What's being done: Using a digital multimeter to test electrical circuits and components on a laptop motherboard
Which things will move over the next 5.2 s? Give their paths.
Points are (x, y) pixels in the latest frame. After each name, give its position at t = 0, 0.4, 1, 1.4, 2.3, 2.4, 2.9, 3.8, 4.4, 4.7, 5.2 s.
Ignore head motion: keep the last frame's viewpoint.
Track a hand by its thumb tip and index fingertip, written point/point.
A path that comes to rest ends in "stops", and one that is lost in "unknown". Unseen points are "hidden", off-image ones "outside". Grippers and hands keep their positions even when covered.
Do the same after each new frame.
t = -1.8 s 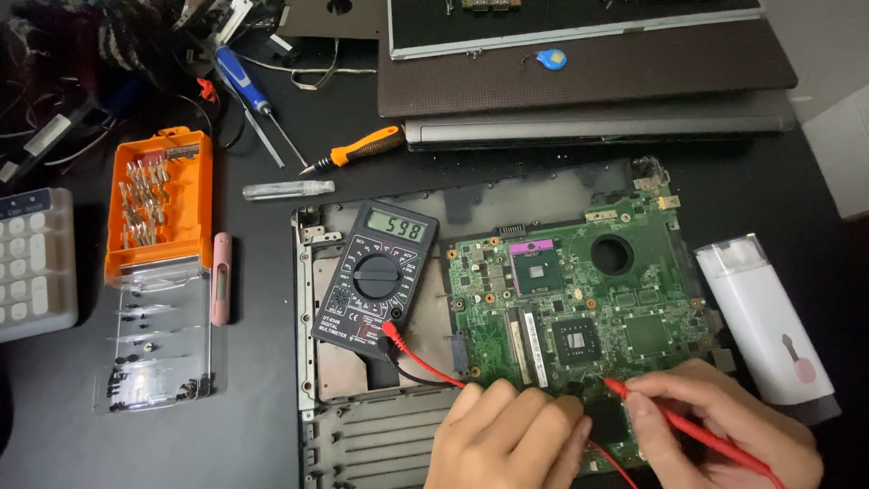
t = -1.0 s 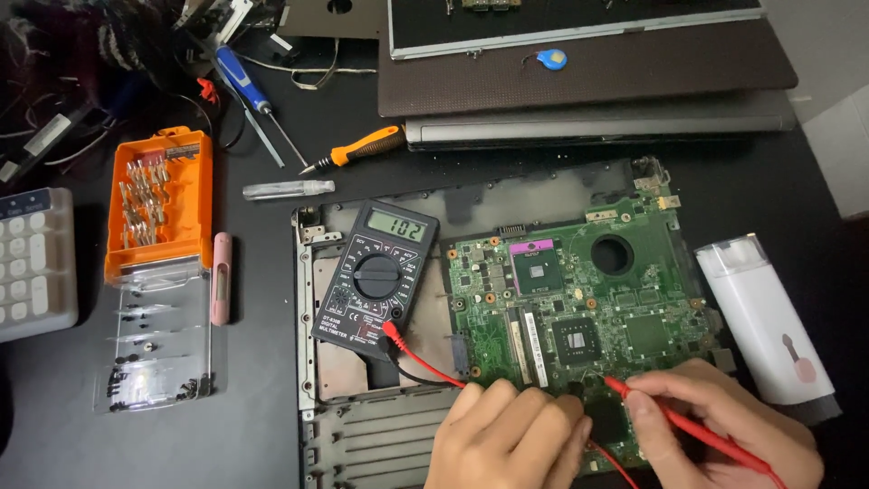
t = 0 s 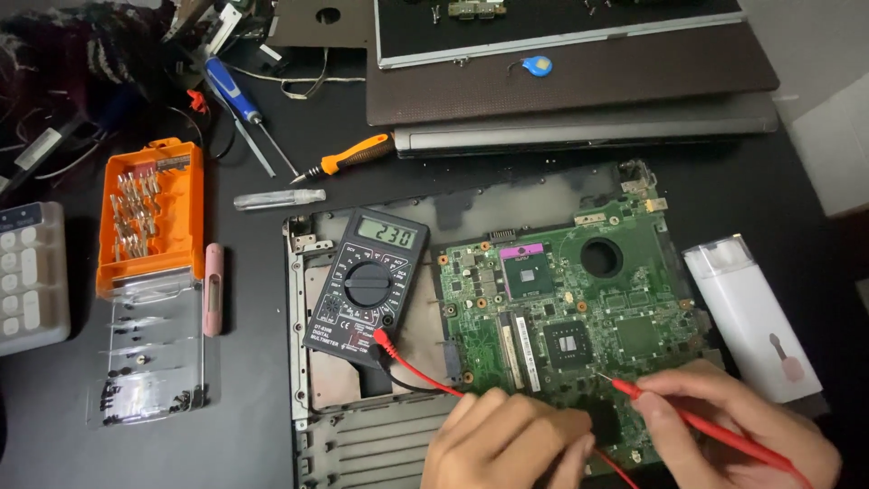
red multimeter probe: (693, 421) (698, 404) (692, 399) stops
black multimeter probe: (579, 378) (593, 364) stops
left hand: (596, 420)/(589, 423) (607, 392)/(607, 376) (603, 387)/(604, 374) (604, 385)/(602, 374) (603, 385)/(604, 377) (605, 386)/(603, 375) (602, 386)/(603, 373) (597, 386)/(596, 375) stops
right hand: (638, 388)/(637, 386) (653, 366)/(650, 369) (645, 360)/(641, 367) (646, 360)/(642, 366) (649, 361)/(644, 364) (648, 358)/(643, 361) (647, 361)/(643, 364) (643, 361)/(635, 370) stops

